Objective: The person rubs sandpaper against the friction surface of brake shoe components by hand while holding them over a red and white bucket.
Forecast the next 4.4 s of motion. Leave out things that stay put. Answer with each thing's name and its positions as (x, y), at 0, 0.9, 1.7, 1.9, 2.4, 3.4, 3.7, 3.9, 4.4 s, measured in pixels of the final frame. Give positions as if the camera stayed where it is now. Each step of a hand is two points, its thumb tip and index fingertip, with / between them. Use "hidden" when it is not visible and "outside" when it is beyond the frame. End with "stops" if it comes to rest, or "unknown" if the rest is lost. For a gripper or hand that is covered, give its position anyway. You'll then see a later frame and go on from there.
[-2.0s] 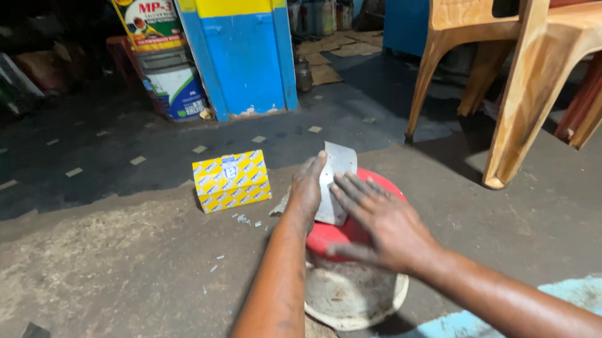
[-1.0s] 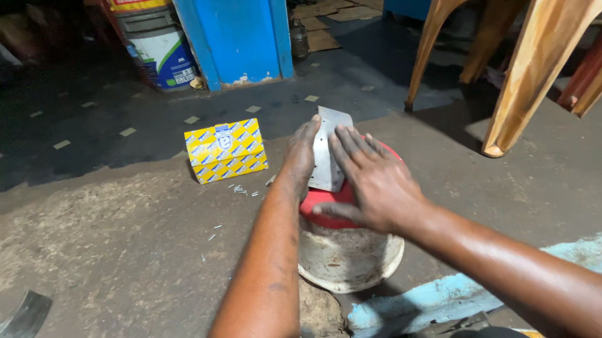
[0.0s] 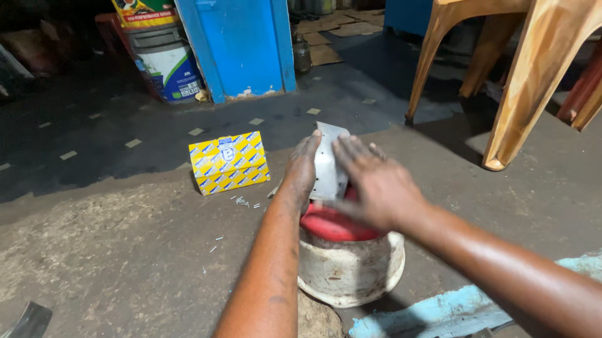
curved metal brake shoe: (326, 163) (328, 162) (328, 166) (324, 163) (322, 163) (315, 158) (318, 161) stops
left hand: (316, 133)/(321, 133) (318, 132)/(331, 132) (316, 133)/(322, 135) (312, 133)/(322, 133) (310, 132)/(316, 130) (304, 131)/(313, 132) (302, 134)/(308, 131) (307, 134)/(312, 131) (305, 133)/(317, 136)
right hand: (323, 208)/(338, 139) (322, 219)/(336, 149) (321, 224)/(332, 146) (320, 212)/(334, 142) (316, 222)/(326, 149) (306, 191)/(327, 124) (312, 190)/(329, 130) (312, 196)/(326, 131) (312, 214)/(326, 142)

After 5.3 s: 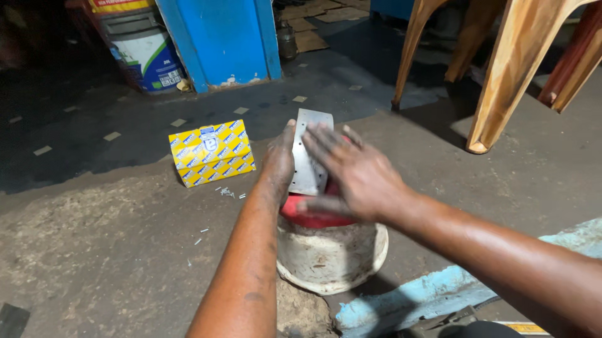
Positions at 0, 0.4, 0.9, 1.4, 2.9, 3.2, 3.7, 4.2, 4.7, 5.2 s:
curved metal brake shoe: (309, 153) (311, 158) (310, 152) (309, 154) (309, 158) (312, 157) (311, 158) (318, 167) (316, 157) (318, 160)
left hand: (290, 122)/(306, 131) (294, 125)/(303, 127) (294, 124)/(303, 126) (293, 125)/(302, 123) (293, 127)/(302, 136) (297, 126)/(305, 139) (298, 127)/(306, 136) (299, 129)/(309, 131) stops
right hand: (302, 205)/(310, 131) (303, 190)/(312, 127) (299, 179)/(315, 121) (292, 175)/(310, 120) (296, 178)/(310, 123) (303, 192)/(312, 130) (298, 180)/(311, 125) (301, 167)/(318, 117) (303, 181)/(320, 125) (307, 188)/(319, 130)

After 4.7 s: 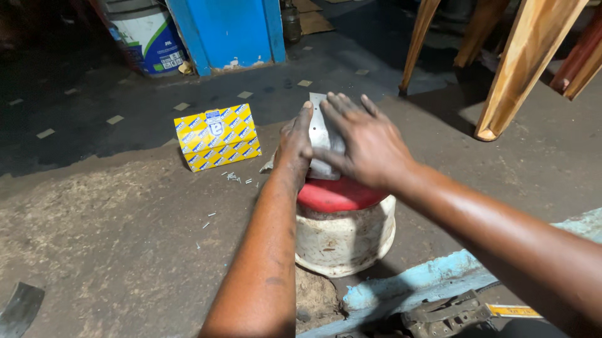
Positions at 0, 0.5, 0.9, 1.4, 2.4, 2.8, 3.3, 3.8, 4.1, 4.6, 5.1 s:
right hand: (311, 159)/(328, 102) (314, 167)/(327, 107) (320, 175)/(332, 109) (313, 174)/(326, 109) (305, 135)/(321, 90) (312, 134)/(320, 89) (313, 136)/(325, 88) (310, 152)/(318, 99) (312, 130)/(324, 89) (307, 141)/(321, 92) (303, 134)/(316, 96)

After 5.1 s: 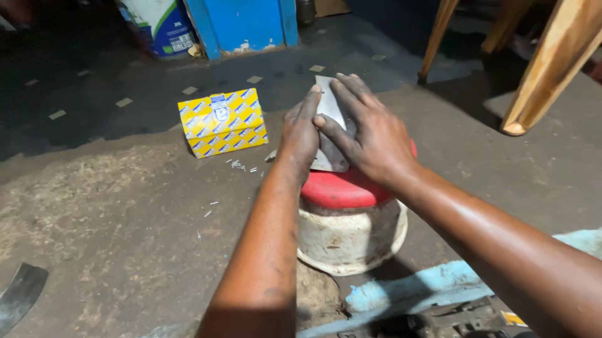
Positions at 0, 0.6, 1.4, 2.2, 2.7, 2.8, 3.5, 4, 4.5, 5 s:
left hand: (316, 86)/(331, 90) (317, 91)/(325, 93) (319, 86)/(330, 87) (321, 80)/(333, 87) (327, 82)/(339, 86) (327, 83)/(342, 89) (328, 81)/(342, 86) (325, 79)/(341, 86) (327, 79)/(338, 84) (328, 81)/(343, 92)
right hand: (318, 119)/(335, 79) (322, 128)/(335, 81) (321, 114)/(334, 79) (324, 154)/(336, 90) (333, 163)/(349, 92) (330, 153)/(349, 86) (328, 172)/(347, 96) (318, 184)/(336, 103) (330, 174)/(344, 95) (334, 147)/(355, 76)

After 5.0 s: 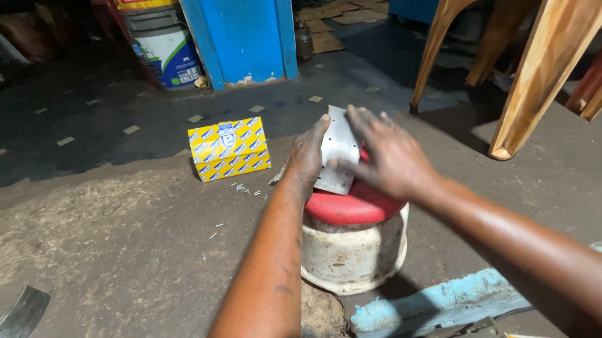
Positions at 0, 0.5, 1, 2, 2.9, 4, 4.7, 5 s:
right hand: (332, 176)/(349, 113) (327, 180)/(343, 114) (328, 201)/(342, 121) (335, 191)/(345, 125) (324, 164)/(340, 114) (332, 154)/(348, 112) (329, 174)/(342, 119) (329, 200)/(343, 130)

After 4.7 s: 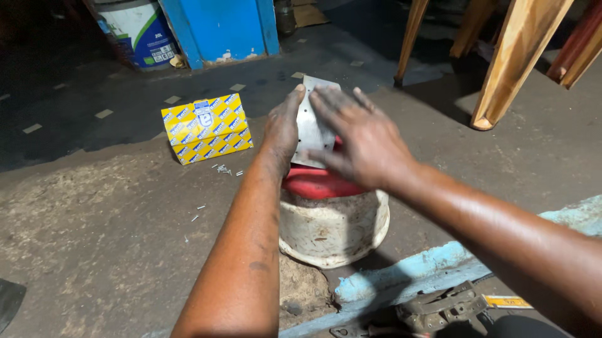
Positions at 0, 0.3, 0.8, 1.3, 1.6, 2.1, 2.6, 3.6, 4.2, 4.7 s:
left hand: (299, 88)/(310, 93) (300, 87)/(314, 95) (303, 89)/(313, 96) (292, 86)/(312, 99) (289, 83)/(310, 101) (292, 82)/(311, 101) (314, 93)/(326, 108) (311, 157)/(299, 129) (312, 157)/(298, 125) (307, 157)/(297, 127)
right hand: (303, 147)/(315, 89) (304, 174)/(316, 101) (319, 206)/(312, 132) (319, 133)/(313, 92) (329, 148)/(327, 94) (326, 181)/(323, 117) (349, 124)/(342, 92) (337, 162)/(319, 123) (342, 145)/(331, 109) (330, 150)/(329, 109)

